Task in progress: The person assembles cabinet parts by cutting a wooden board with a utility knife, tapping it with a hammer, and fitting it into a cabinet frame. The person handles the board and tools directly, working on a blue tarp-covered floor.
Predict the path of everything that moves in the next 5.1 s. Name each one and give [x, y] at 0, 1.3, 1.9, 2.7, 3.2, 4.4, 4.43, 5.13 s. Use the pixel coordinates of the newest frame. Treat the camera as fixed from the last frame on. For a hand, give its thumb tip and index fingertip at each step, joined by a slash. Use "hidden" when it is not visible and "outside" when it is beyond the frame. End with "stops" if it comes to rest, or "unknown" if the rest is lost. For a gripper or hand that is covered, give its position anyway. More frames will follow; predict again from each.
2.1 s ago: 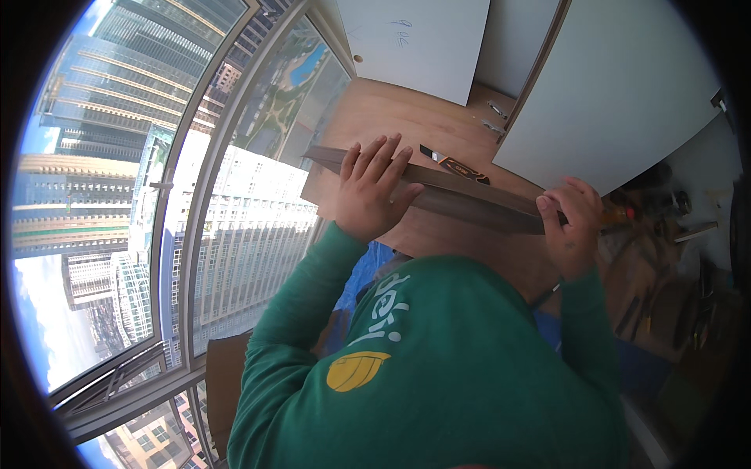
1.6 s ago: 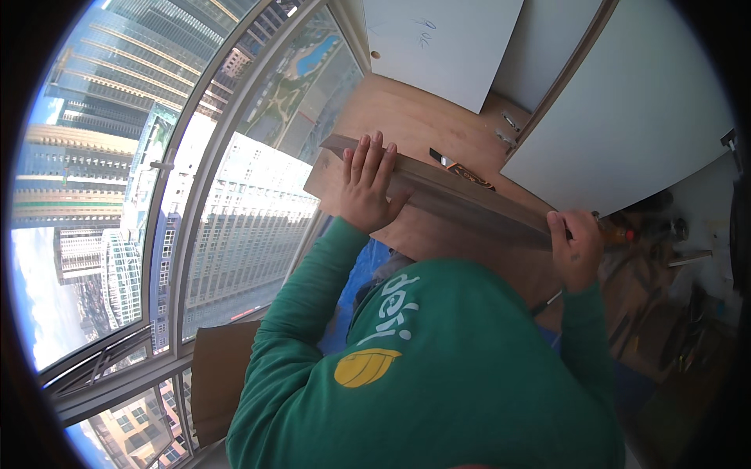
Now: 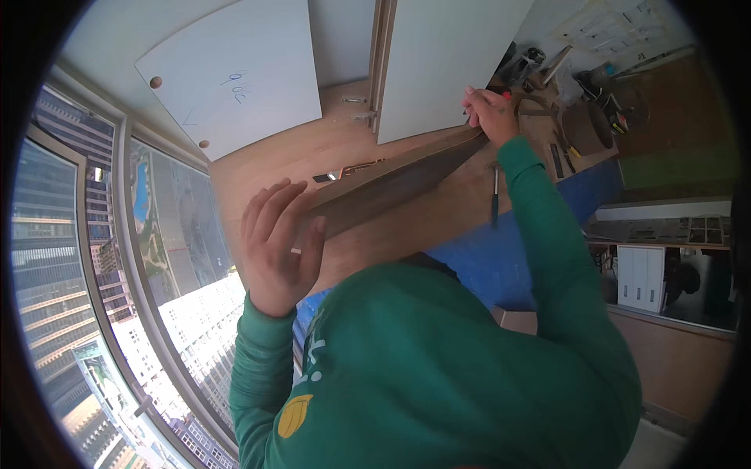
brown wooden board with white back: [387, 188] [432, 177] [417, 171] [458, 158] [446, 166] [435, 171] stops
black and orange utility knife: [349, 171] [349, 171] [348, 177] [466, 143] [541, 166] [535, 175] stops
left hand: [314, 222]/[310, 192] [426, 209]/[425, 182] [463, 179]/[472, 165] [439, 182]/[452, 162] [432, 158]/[441, 147] [428, 155]/[448, 140] [430, 153]/[448, 139] [453, 145]/[446, 142]
right hand: [466, 88]/[465, 107] [389, 179]/[374, 169] [379, 184]/[362, 170] [484, 162]/[476, 168] [534, 198]/[526, 186] [528, 196]/[520, 203] stops

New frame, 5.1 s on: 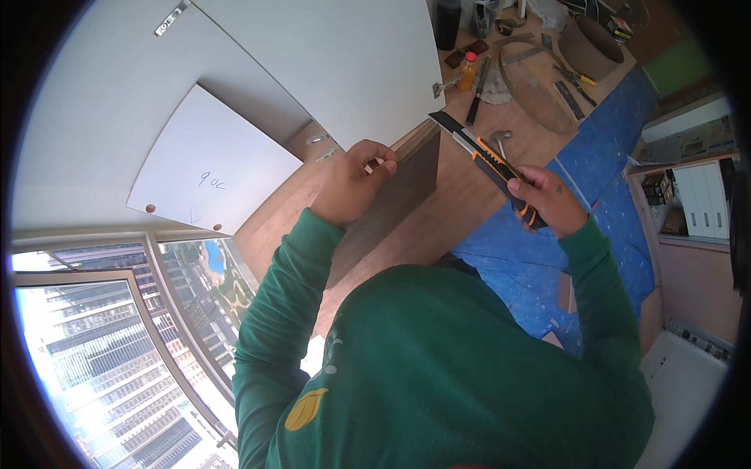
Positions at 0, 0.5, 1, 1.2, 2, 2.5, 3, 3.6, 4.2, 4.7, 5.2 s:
brown wooden board with white back: [385, 209] [383, 213] [393, 203] [391, 194] [342, 239] [335, 246] [338, 241] [343, 235] [337, 238] [329, 242] [325, 240]
black and orange utility knife: [490, 164] [485, 166] [477, 171] [473, 171] [430, 203] [424, 221] [419, 221] [413, 184] [367, 214] [320, 268] [266, 332]
left hand: [393, 167]/[389, 164] [391, 175]/[400, 165] [398, 163]/[402, 149] [384, 166]/[384, 152] [279, 308]/[283, 273] [281, 308]/[284, 273] [291, 309]/[283, 280] [300, 295]/[292, 271] [301, 295]/[294, 270] stops
right hand: [510, 180]/[507, 190] [508, 181]/[504, 188] [499, 190]/[496, 195] [498, 190]/[495, 196] [470, 208]/[475, 216] [469, 217]/[472, 226] [450, 220]/[454, 215] [426, 173]/[423, 153] [392, 203]/[397, 176] [349, 255]/[359, 229] [300, 325]/[304, 306]

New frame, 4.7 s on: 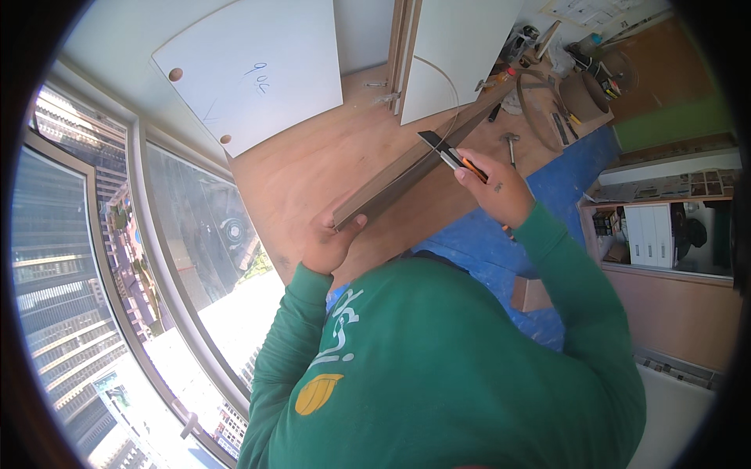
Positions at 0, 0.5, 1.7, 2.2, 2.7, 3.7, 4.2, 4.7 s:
brown wooden board with white back: [413, 166] [419, 160] [419, 155] [422, 154] [405, 165] [413, 170] stops
black and orange utility knife: [465, 166] [399, 223] [371, 222] [364, 225] [413, 172] [432, 164] [441, 170] [437, 171]
left hand: [363, 219]/[357, 192] [364, 222]/[365, 192] [355, 224]/[360, 193] [357, 220]/[359, 205] [365, 213]/[361, 185] [361, 225]/[349, 205] [368, 234]/[353, 214] [312, 224]/[308, 214]
right hand: [459, 173]/[458, 157] [396, 236]/[397, 219] [371, 235]/[376, 220] [366, 240]/[361, 221] [395, 188]/[403, 168] [415, 186]/[429, 148] [427, 191]/[435, 148] [427, 191]/[436, 144]

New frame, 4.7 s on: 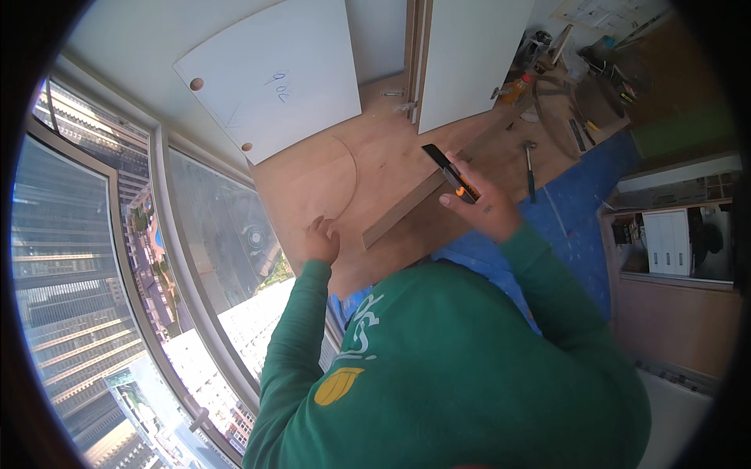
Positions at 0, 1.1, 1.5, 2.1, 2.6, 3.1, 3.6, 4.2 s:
brown wooden board with white back: [437, 182] [455, 169] [450, 173] [471, 169] [504, 105] [494, 112] [479, 132] [467, 164]
black and orange utility knife: [455, 179] [443, 178] [441, 172] [416, 171] hidden hidden hidden [410, 171]
thin curved edge-banding strip: [356, 182] [330, 244] [325, 262] [552, 166] [667, 323] [662, 334] hidden hidden
left hand: [334, 231]/[331, 221] [323, 252]/[325, 242] [307, 282]/[307, 274] [276, 239]/[289, 143] [673, 300]/[681, 310] [665, 267]/[656, 246] [639, 217]/[627, 202] [401, 148]/[366, 108]
right hand: [445, 199]/[454, 154] [437, 200]/[442, 149] [441, 198]/[433, 147] [429, 196]/[417, 148] [428, 189]/[418, 146] [434, 199]/[416, 160] [438, 197]/[418, 160] [434, 195]/[407, 155]

